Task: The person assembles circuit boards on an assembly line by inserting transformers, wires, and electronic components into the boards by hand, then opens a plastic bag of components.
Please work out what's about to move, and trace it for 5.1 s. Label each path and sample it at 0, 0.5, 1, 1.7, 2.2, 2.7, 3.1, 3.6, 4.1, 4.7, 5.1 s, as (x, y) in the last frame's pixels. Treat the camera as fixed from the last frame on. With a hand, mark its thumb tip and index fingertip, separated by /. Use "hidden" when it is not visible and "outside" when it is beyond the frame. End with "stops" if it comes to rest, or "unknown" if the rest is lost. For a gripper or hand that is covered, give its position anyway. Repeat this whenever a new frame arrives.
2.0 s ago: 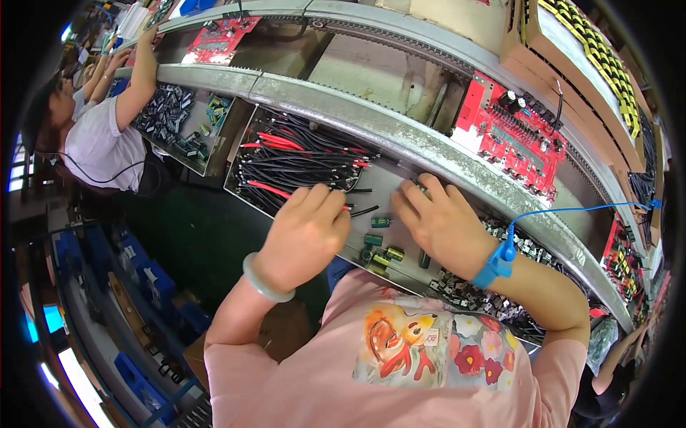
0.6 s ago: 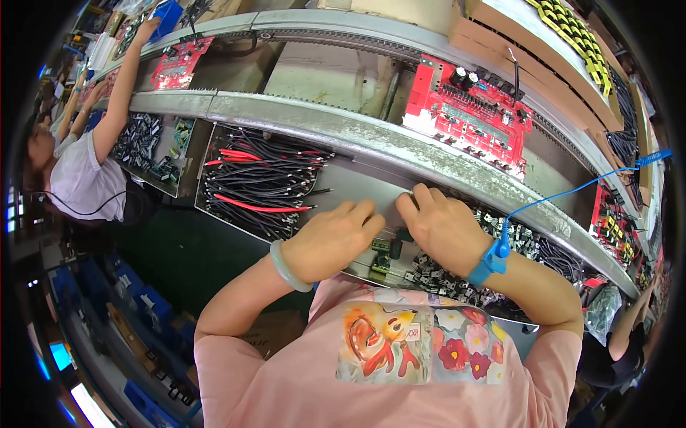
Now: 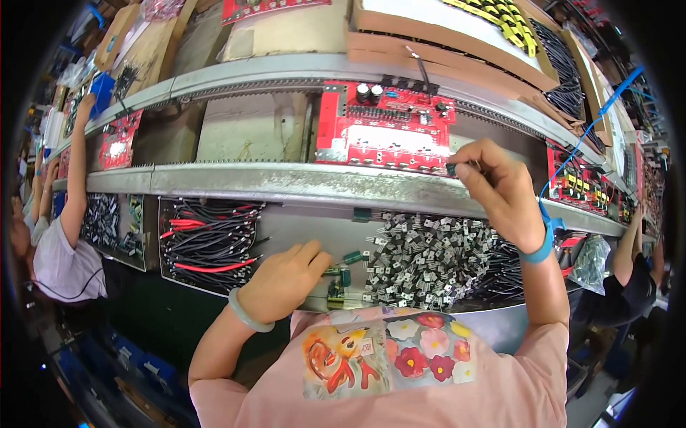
green capacitor: (452, 169) (449, 153) (444, 154) hidden hidden (435, 155) stops
green capacitor: hidden (469, 158) hidden hidden hidden hidden (483, 173) (489, 170) (470, 174) stops
green capacitor: hidden hidden (326, 266) (324, 241) (332, 220) (366, 165) (383, 146) (391, 145) (397, 142) (387, 133) (391, 136)
green capacitor: hidden hidden hidden (291, 244) (294, 228) (326, 174) hidden hidden hidden hidden hidden
left hand: (315, 279)/(325, 263) (331, 286)/(337, 271) (317, 277)/(331, 257) (323, 254)/(323, 232) (329, 234)/(330, 210) (357, 175)/(359, 153) (380, 154)/(374, 137) (397, 154)/(388, 139) (405, 156)/(392, 140) (394, 141)/(383, 129) (397, 144)/(387, 130)
right hand: (458, 174)/(454, 162) (452, 160)/(455, 146) (455, 161)/(453, 150) (456, 170)/(451, 162) (447, 164)/(435, 154) (447, 166)/(437, 146) (461, 172)/(469, 155) (471, 172)/(482, 163) (464, 183)/(467, 168) stops

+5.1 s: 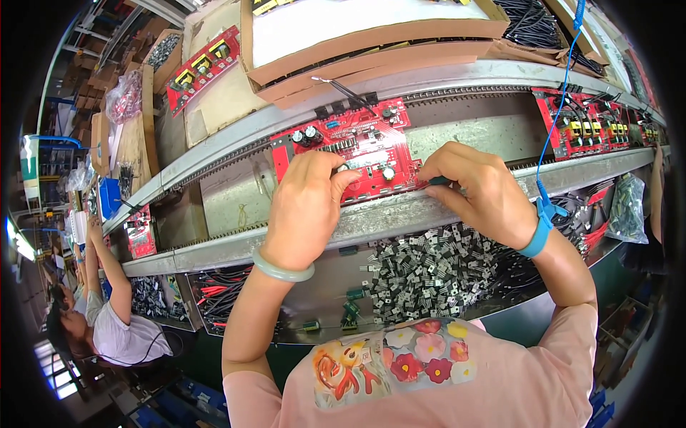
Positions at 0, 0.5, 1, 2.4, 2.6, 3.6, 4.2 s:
green capacitor: (438, 181) (439, 181) (436, 179) (314, 184) hidden hidden hidden
green capacitor: (342, 168) (345, 167) (353, 184) hidden hidden hidden hidden
green capacitor: hidden hidden hidden hidden hidden (256, 227) (270, 180)
left hand: (352, 174)/(336, 164) (344, 179)/(330, 171) (360, 190)/(347, 180) (264, 242)/(267, 247) (265, 243)/(267, 250) (278, 229)/(273, 212) (284, 185)/(280, 167)
right hand: (435, 193)/(433, 177) (435, 195)/(433, 179) (436, 186)/(428, 171) (334, 181)/(338, 173) (332, 177)/(344, 170) (313, 188)/(333, 180) (327, 204)/(333, 194)

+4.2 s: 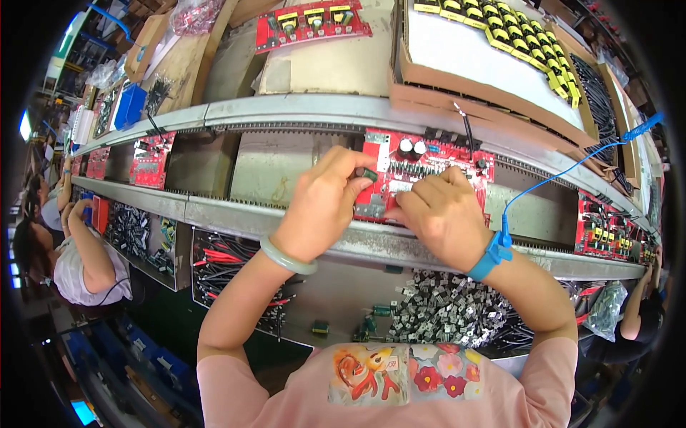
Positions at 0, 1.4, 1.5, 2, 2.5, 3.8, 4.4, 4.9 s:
green capacitor: (368, 174) (380, 177) (380, 177) (381, 178) (382, 178) (395, 174) stops
yellow and black transformer: hidden hidden hidden hidden (556, 82) (557, 122) (447, 193) (443, 194)
yellow and black transformer: hidden hidden hidden hidden (571, 78) (580, 149) hidden hidden
yellow and black transformer: hidden (427, 1) (427, 1) (427, 1) (427, 1) hidden hidden (399, 131)
left hand: (360, 181)/(367, 163) (363, 185)/(377, 172) (364, 187)/(378, 174) (365, 191)/(382, 177) (363, 185)/(377, 172) (401, 21)/(404, 5) outside (389, 146)/(393, 106)
right hand: (393, 217)/(408, 211) (390, 215)/(406, 210) (389, 215)/(405, 209) (387, 212)/(401, 208) (542, 95)/(561, 73) (558, 145)/(550, 103) (457, 210)/(447, 182) (455, 209)/(444, 184)

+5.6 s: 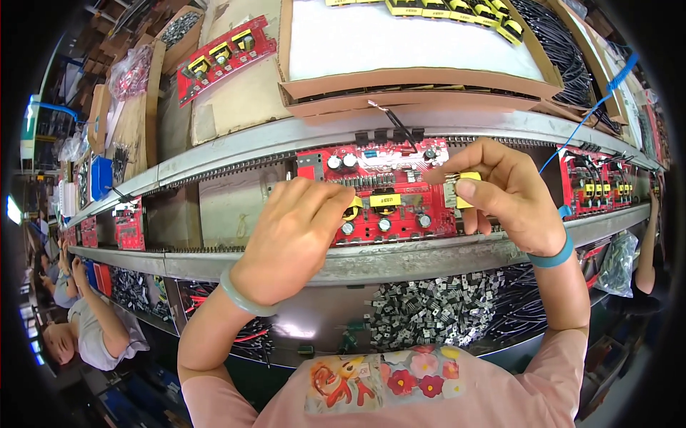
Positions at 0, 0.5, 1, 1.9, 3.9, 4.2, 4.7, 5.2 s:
yellow and black transformer: (463, 190) (453, 201) (447, 210) (421, 200) (461, 181) (460, 183) (447, 197) (447, 197)
yellow and black transformer: (350, 208) (347, 203) (350, 203) (344, 206) (376, 202) stops
left hand: (333, 223)/(349, 193) (328, 221)/(344, 190) (327, 224)/(346, 194) (334, 222)/(353, 194) (217, 298)/(218, 287) (216, 296)/(214, 293) (216, 308)/(214, 292) (342, 319)/(327, 313)
right hand: (457, 181)/(444, 165) (448, 219)/(438, 176) (450, 234)/(438, 185) (442, 207)/(426, 188) (480, 191)/(460, 171) (480, 190)/(460, 171) (502, 194)/(465, 171) (359, 311)/(368, 299)

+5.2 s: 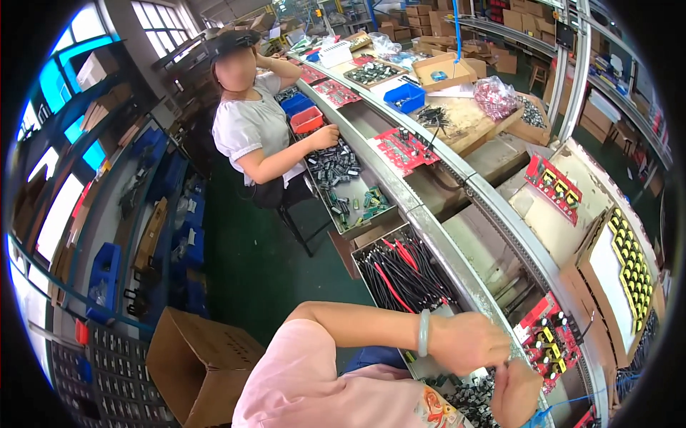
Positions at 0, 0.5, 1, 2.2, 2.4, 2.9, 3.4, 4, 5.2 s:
short black wire: hidden hidden hidden (534, 318) (535, 325) (544, 339) (543, 335) (569, 317) (546, 314)
short black wire: hidden hidden hidden hidden outside outside (574, 356) (558, 342) (550, 327)
left hand: (488, 363)/(490, 353) (473, 361)/(476, 350) (482, 369)/(491, 361) (529, 345)/(531, 337) (529, 347)/(529, 339) (532, 354)/(532, 345) (527, 350)/(537, 344) (553, 299)/(575, 305) (543, 302)/(550, 302)
right hand: (500, 368)/(502, 369) (496, 389)/(489, 412) (522, 411)/(512, 422) outside outside (556, 426)/(571, 414) (561, 368)/(568, 363) (552, 349)/(560, 345) (547, 340)/(547, 341)

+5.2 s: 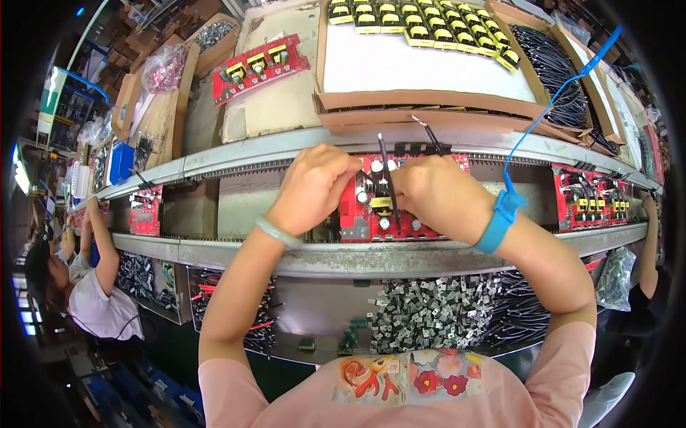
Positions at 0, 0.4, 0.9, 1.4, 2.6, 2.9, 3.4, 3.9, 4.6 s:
red circuit board: (404, 197) (404, 197) (404, 197) (404, 197) (508, 186) (555, 195) (612, 195) (608, 185) (606, 195)
red circuit board: (145, 210) (145, 210) (145, 210) (145, 210) (145, 210) (145, 210) (145, 210) (147, 210) (192, 204)
short black wire: (389, 182) (381, 203) (370, 202) (370, 204) hidden hidden hidden hidden hidden
left hand: (350, 171)/(356, 164) (343, 169)/(365, 155) (344, 174)/(353, 166) (334, 179)/(353, 169) (423, 204)/(448, 176) (384, 218)/(406, 192) (218, 205)/(215, 204) (172, 198)/(173, 198) (225, 196)/(223, 198)
right hand: (402, 196)/(404, 194) (400, 199)/(401, 197) (404, 212)/(401, 202) (399, 219)/(410, 206) (453, 215)/(452, 212) (511, 213)/(510, 211) (585, 203)/(589, 196) (590, 192)/(588, 187) (590, 204)/(591, 204)

